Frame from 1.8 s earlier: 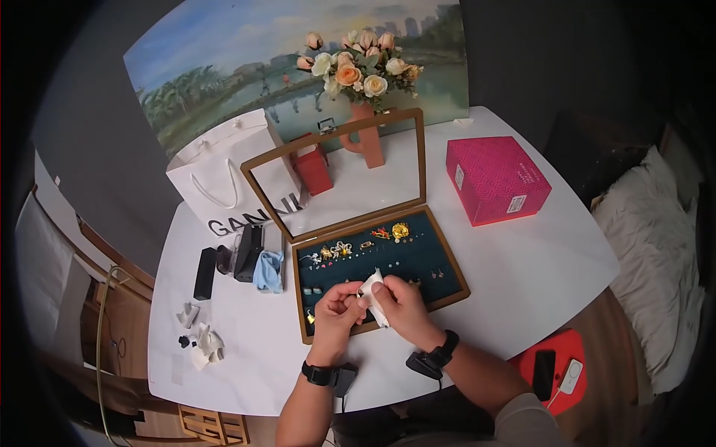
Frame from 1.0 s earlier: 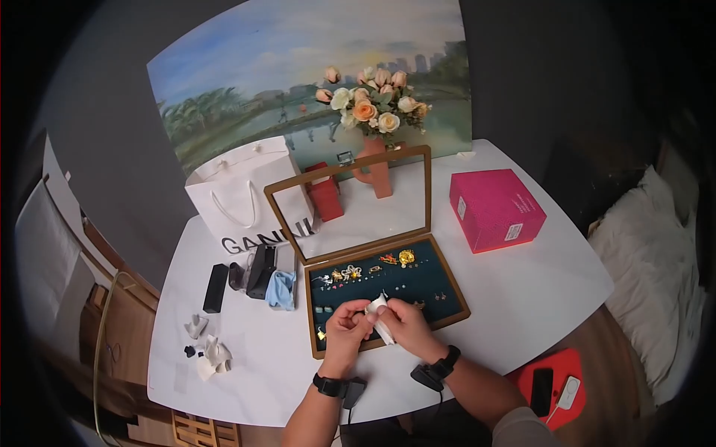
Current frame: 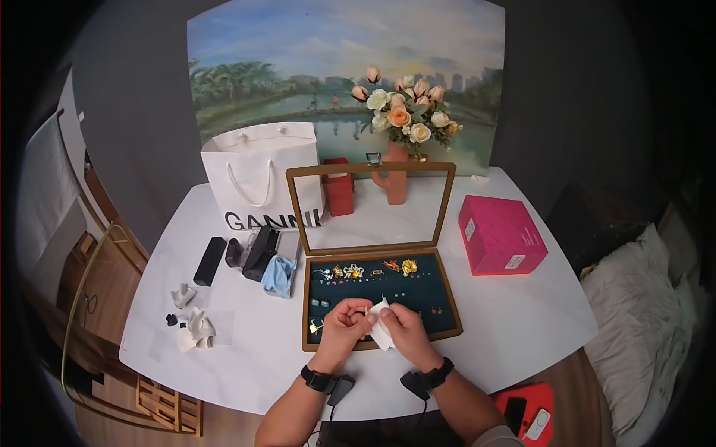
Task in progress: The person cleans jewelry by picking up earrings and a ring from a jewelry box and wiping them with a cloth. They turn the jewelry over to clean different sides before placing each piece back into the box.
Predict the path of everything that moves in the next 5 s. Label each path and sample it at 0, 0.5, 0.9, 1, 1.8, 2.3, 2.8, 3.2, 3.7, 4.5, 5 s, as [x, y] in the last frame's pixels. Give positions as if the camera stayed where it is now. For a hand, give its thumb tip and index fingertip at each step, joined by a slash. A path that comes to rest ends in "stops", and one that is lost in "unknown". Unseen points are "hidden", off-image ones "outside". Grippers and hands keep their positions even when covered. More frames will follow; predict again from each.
white polishing cloth: [380, 324] [385, 319] [383, 317] [376, 321] [373, 325] [373, 325] [383, 318] [379, 317] [379, 316] [388, 312] [372, 319]
right hand: [383, 310]/[388, 324] [391, 305]/[393, 320] [388, 308]/[387, 318] [379, 316]/[377, 322] [376, 318]/[374, 327] [378, 317]/[377, 328] [389, 309]/[384, 320] [383, 313]/[382, 320] [382, 314]/[382, 319] [391, 309]/[388, 315] [385, 312]/[380, 308]

